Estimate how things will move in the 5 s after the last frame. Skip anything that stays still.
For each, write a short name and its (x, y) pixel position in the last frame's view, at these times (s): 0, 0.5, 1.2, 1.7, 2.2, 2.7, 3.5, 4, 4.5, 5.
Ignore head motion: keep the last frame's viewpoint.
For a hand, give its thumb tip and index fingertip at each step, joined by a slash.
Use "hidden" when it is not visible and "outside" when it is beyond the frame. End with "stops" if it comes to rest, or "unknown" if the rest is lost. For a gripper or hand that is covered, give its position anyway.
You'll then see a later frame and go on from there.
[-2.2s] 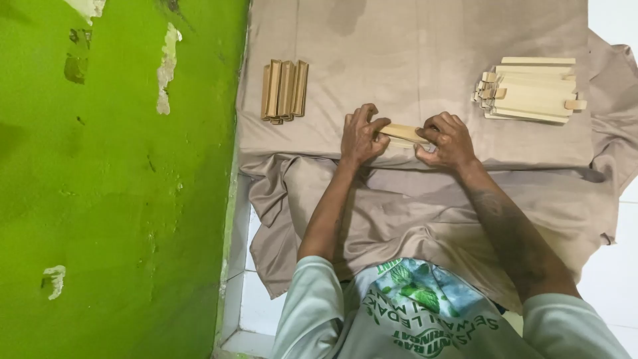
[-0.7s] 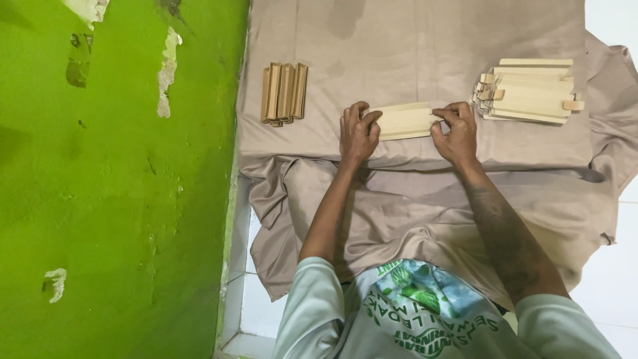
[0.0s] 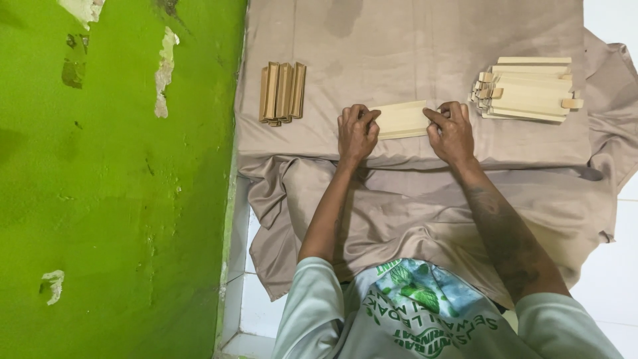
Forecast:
left hand: (375, 125)/(379, 115) (370, 125)/(367, 121) (374, 124)/(371, 120) (360, 129)/(371, 117) (368, 129)/(371, 116) (370, 129)/(371, 117) (374, 127)/(365, 113) (378, 129)/(372, 116) (381, 128)/(372, 118) (380, 129)/(376, 127)
right hand: (433, 122)/(424, 113) (432, 123)/(425, 113) (428, 119)/(428, 111) (432, 119)/(426, 111) (429, 120)/(427, 109) (427, 121)/(426, 109) (426, 120)/(441, 98) (421, 125)/(432, 101) (417, 126)/(418, 114) (417, 125)/(428, 118)

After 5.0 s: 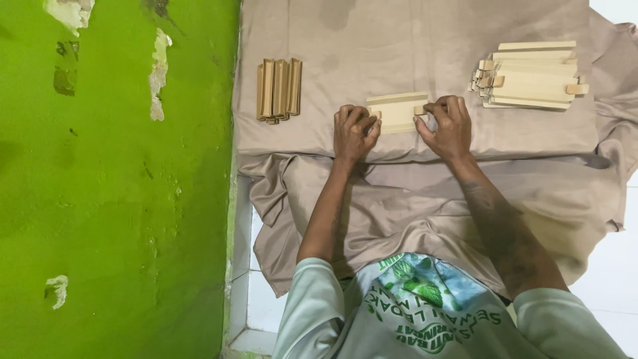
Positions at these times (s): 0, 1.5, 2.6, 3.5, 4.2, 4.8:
left hand: (379, 122)/(375, 120) (362, 131)/(371, 112) (376, 122)/(365, 126) (381, 124)/(373, 110) (382, 123)/(372, 122) (383, 128)/(374, 122)
right hand: (417, 117)/(427, 109) (425, 127)/(423, 109) (421, 115)/(432, 116) (413, 122)/(418, 107) (416, 120)/(423, 118) (411, 129)/(417, 122)

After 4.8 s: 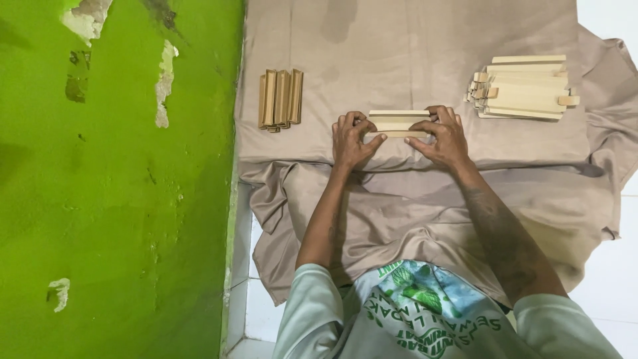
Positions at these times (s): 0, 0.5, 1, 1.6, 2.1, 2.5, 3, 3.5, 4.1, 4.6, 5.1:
tan cardboard folding box: (398, 124) (396, 120) (395, 124) (398, 131) (397, 138) (396, 138) (400, 135) (398, 140) (400, 133) stops
left hand: (382, 138)/(373, 132) (378, 129)/(374, 128) (379, 129)/(371, 135) (375, 136)/(374, 123) (376, 140)/(375, 138) (375, 134)/(376, 129) (374, 137)/(371, 129) (377, 139)/(374, 135) (376, 136)/(370, 130) (372, 137)/(374, 129) (369, 140)/(374, 130)
right hand: (409, 139)/(415, 131) (414, 130)/(411, 123) (412, 136)/(416, 137) (421, 124)/(416, 120) (414, 133)/(416, 131) (412, 133)/(412, 127) (416, 124)/(422, 122) (417, 137)/(418, 132) (416, 128)/(421, 124) (420, 127)/(423, 124) (436, 137)/(422, 125)

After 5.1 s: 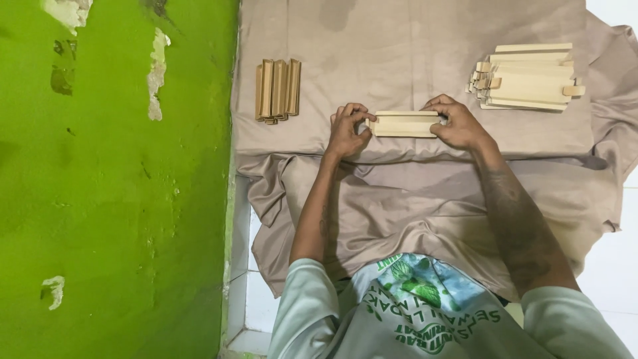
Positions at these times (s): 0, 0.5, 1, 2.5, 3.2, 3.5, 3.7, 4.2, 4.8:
tan cardboard folding box: (405, 124) (403, 124) (400, 119) (396, 109) (395, 111) (395, 111) (394, 111) (389, 114) (394, 116)
left hand: (368, 133)/(374, 121) (376, 134)/(372, 123) (377, 134)/(372, 126) (390, 129)/(374, 102) (398, 143)/(381, 107) (400, 142)/(389, 113) (399, 143)/(390, 111) (385, 135)/(387, 115) (388, 126)/(380, 115)
right hand: (437, 129)/(423, 117) (428, 119)/(429, 100) (394, 136)/(390, 136) (400, 135)/(418, 105) (404, 137)/(409, 108) (407, 133)/(404, 115) (406, 131)/(409, 109) (401, 136)/(400, 127) (410, 127)/(407, 123)

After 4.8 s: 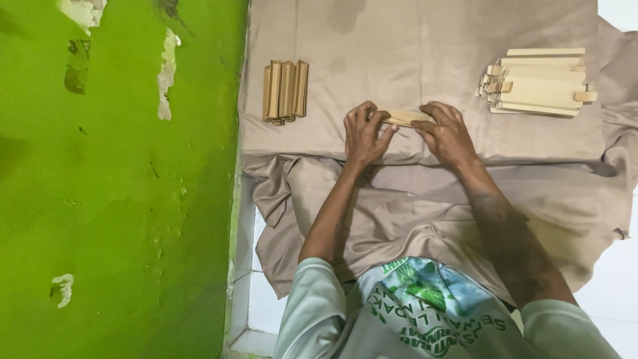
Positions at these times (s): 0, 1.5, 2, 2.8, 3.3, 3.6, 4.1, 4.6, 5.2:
tan cardboard folding box: (402, 119) (404, 120) (402, 120) (400, 121) (400, 120) (401, 103) (405, 119) (399, 120) (397, 121)
left hand: (395, 129)/(388, 117) (394, 123)/(392, 119) (395, 123)/(393, 118) (393, 123)/(392, 117) (391, 122)/(388, 109) (400, 130)/(382, 114) (382, 128)/(384, 116) (424, 128)/(423, 112) (423, 131)/(423, 116)
right hand: (418, 130)/(414, 126) (425, 122)/(428, 111) (427, 122)/(433, 104) (420, 121)/(424, 108) (418, 132)/(420, 117) (396, 151)/(399, 134) (436, 121)/(444, 96) (431, 123)/(430, 111) (435, 118)/(431, 110)

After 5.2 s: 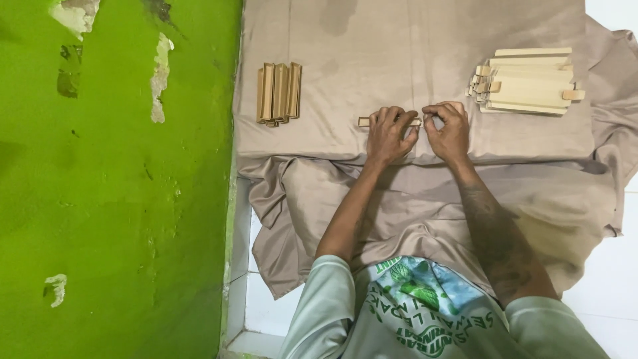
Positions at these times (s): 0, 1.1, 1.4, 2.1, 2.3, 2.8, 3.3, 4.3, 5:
tan cardboard folding box: (390, 122) (389, 122) (387, 122) (389, 121) (393, 122) (291, 82) (292, 92) stops
flat cardboard box blank: (531, 87) (531, 87) (531, 87) (531, 87) (531, 87) (531, 87) (531, 87) (525, 93) (505, 95)
left hand: (416, 131)/(416, 117) (418, 132)/(414, 113) (417, 135)/(413, 111) (411, 132)/(410, 108) (395, 133)/(390, 115) (288, 110)/(279, 103) (337, 111)/(326, 99) (377, 115)/(372, 106) (386, 120)/(368, 93)
right hand: (427, 118)/(423, 111) (423, 123)/(426, 102) (412, 121)/(426, 102) (416, 128)/(417, 112) (416, 128)/(416, 114) (413, 129)/(416, 115) (413, 126)/(417, 114) (515, 115)/(512, 105) (475, 104)/(470, 97)

